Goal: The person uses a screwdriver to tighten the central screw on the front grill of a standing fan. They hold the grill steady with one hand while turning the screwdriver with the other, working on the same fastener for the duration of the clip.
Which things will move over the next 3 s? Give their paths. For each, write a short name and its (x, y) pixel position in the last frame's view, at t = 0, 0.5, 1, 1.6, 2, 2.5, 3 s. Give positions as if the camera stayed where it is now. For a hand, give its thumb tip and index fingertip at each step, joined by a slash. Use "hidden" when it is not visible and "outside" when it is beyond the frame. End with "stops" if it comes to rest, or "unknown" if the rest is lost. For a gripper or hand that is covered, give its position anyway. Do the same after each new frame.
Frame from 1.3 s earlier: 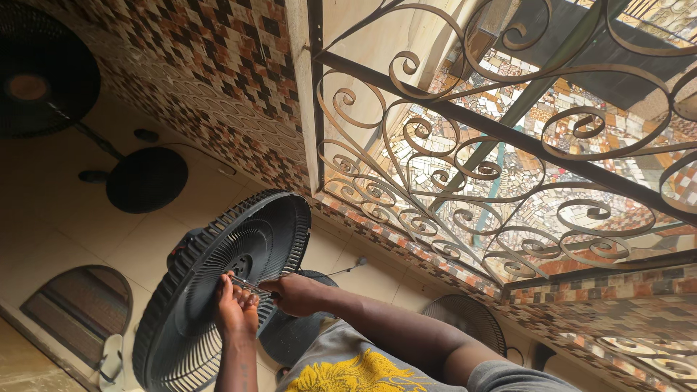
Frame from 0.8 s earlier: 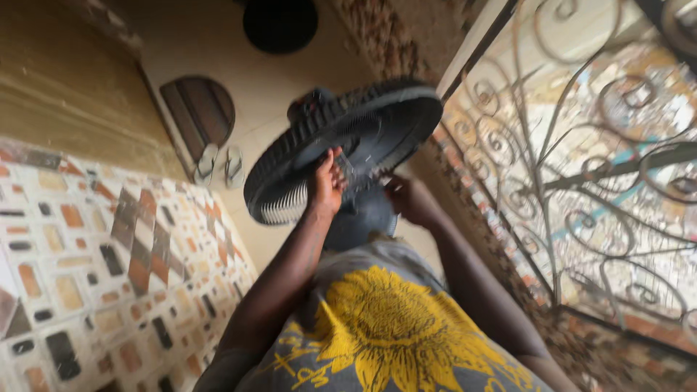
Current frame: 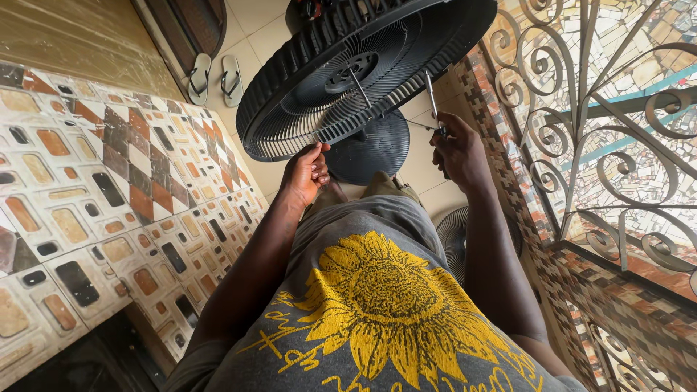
screwdriver: (436, 112) (416, 125) (399, 155) (412, 161) (412, 155) (420, 161) (419, 163)
black standing fan with rear grill: (354, 71) (354, 71) (350, 73) (344, 103) (340, 106) (331, 112) (331, 115)
left hand: (318, 143)/(326, 149) (359, 137)/(354, 134) (367, 121)/(364, 112) (353, 120)/(350, 118) (356, 115)/(352, 115) (355, 111)/(354, 111) (357, 115)/(358, 117)
right hand: (437, 140)/(437, 115) (414, 147)/(416, 135) (401, 172)/(402, 163) (414, 178)/(414, 168) (412, 170)/(413, 160) (421, 178)/(422, 168) (421, 179)/(420, 171)

